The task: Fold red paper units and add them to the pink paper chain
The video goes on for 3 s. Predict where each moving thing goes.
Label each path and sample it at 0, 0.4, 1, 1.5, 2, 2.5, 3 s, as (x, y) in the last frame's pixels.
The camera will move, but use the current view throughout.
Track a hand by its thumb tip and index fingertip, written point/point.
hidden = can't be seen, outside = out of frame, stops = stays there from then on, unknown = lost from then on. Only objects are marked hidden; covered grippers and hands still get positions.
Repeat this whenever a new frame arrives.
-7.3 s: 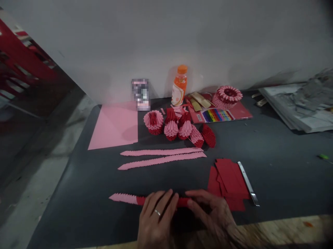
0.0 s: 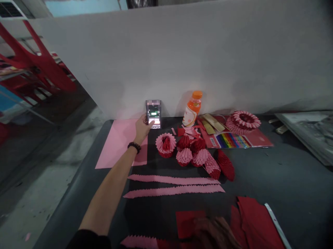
small red paper piece: hidden (192, 220) (191, 215) (191, 214) stops

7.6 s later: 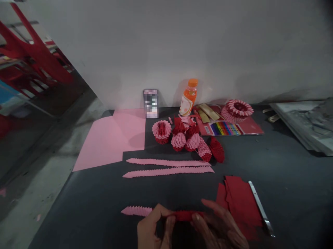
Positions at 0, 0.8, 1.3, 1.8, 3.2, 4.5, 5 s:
small red paper piece: hidden (185, 221) (183, 214) (180, 230) (180, 225) (181, 224) (183, 218)

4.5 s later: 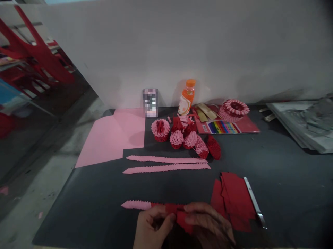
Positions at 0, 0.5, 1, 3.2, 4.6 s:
small red paper piece: (178, 215) (179, 211) (178, 207) (178, 214) (173, 213)
left hand: (175, 210)/(177, 216) (178, 211)/(180, 217) (178, 211)/(178, 220) (180, 218)/(175, 221) (176, 207)/(177, 214)
right hand: (191, 224)/(183, 226) (180, 215)/(178, 218) (178, 208)/(180, 207) unknown

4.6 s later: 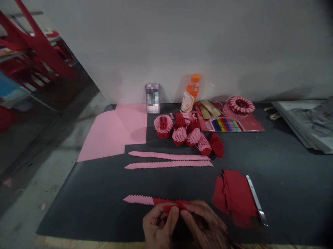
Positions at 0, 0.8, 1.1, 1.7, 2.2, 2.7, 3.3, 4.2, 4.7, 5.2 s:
small red paper piece: (175, 208) (177, 207) (176, 210) (178, 207) (176, 206) (178, 214) (180, 213) (174, 210) (178, 220) (180, 217)
left hand: (179, 202)/(179, 210) (177, 198)/(178, 212) (177, 200)/(178, 210) (183, 209)/(181, 214) (182, 206)/(180, 210) (174, 211)/(176, 226) (176, 211)/(179, 212) (174, 202)/(176, 213) (177, 207)/(181, 219) unknown
right hand: (182, 210)/(180, 209) (188, 230)/(182, 211) (187, 223)/(179, 212) (184, 206)/(184, 211) (182, 207)/(181, 209) (190, 224)/(179, 221) (184, 213)/(181, 215) (179, 214)/(179, 212) (185, 217)/(177, 215) (194, 237)/(181, 223)

